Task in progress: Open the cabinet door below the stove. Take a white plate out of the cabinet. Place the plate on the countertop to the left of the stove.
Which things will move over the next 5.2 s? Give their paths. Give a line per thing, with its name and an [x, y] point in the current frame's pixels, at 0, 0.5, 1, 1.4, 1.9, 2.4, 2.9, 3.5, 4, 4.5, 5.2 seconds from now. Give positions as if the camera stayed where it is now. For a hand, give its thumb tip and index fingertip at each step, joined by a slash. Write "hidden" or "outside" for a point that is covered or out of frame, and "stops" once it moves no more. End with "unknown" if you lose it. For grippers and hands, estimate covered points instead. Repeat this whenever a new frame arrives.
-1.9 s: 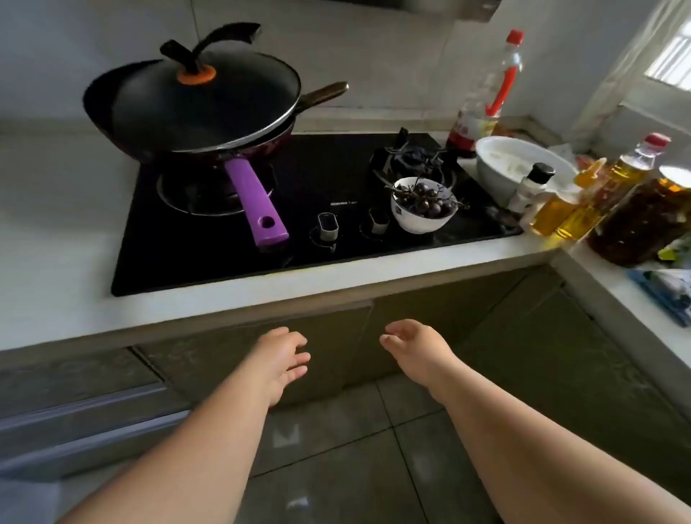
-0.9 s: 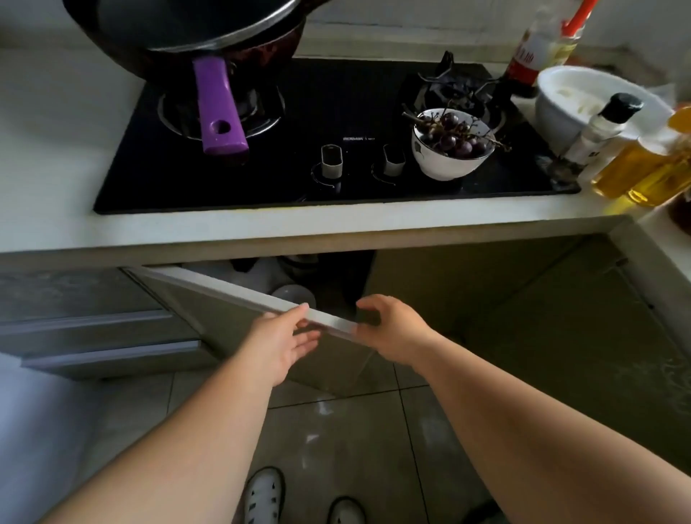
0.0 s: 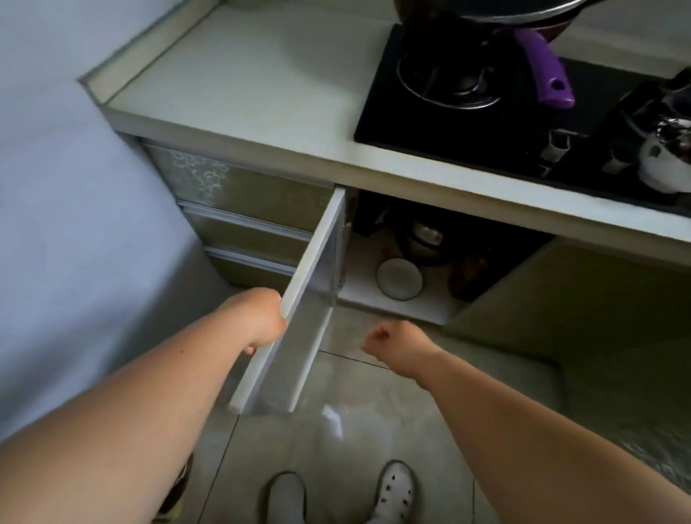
white plate with dark rim: [399, 279] [399, 279] [399, 279] [399, 279] [399, 280] [394, 291] [400, 293] [391, 228] [268, 93] [277, 62] [283, 69]
left hand: [282, 317]/[277, 317] [284, 296]/[277, 269] [363, 305]/[367, 299] [352, 311]/[354, 308] [347, 317]/[352, 316] [349, 316]/[350, 311] [373, 290]/[358, 284] [328, 231]/[338, 219] [204, 113]/[208, 99] [238, 86]/[244, 75] [249, 91]/[250, 79]
right hand: [357, 343]/[366, 348] [354, 319]/[358, 326] [400, 308]/[397, 306] [401, 306]/[401, 307] [403, 300]/[402, 296] [407, 307]/[404, 311] [431, 310]/[428, 314] [460, 263]/[443, 266] [339, 106]/[324, 106] [328, 70]/[316, 66] [326, 90]/[322, 91]

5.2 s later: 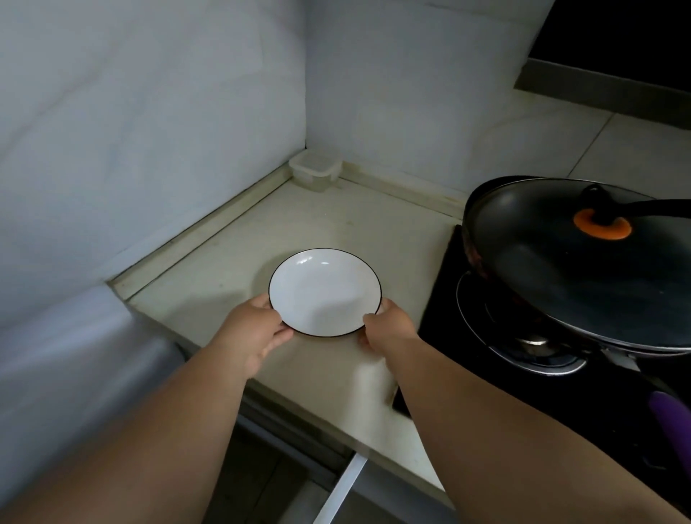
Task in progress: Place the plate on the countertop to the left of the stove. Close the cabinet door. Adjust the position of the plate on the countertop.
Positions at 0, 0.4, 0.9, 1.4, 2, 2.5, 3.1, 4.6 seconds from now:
olive-green cabinet door: [343, 497] [343, 497] outside outside outside outside outside hidden
left hand: [280, 320]/[287, 296] [225, 426]/[236, 397] outside outside outside outside outside [272, 271]/[288, 270]
right hand: [369, 319]/[365, 309] [373, 395]/[387, 370] outside outside outside outside outside [379, 316]/[368, 306]

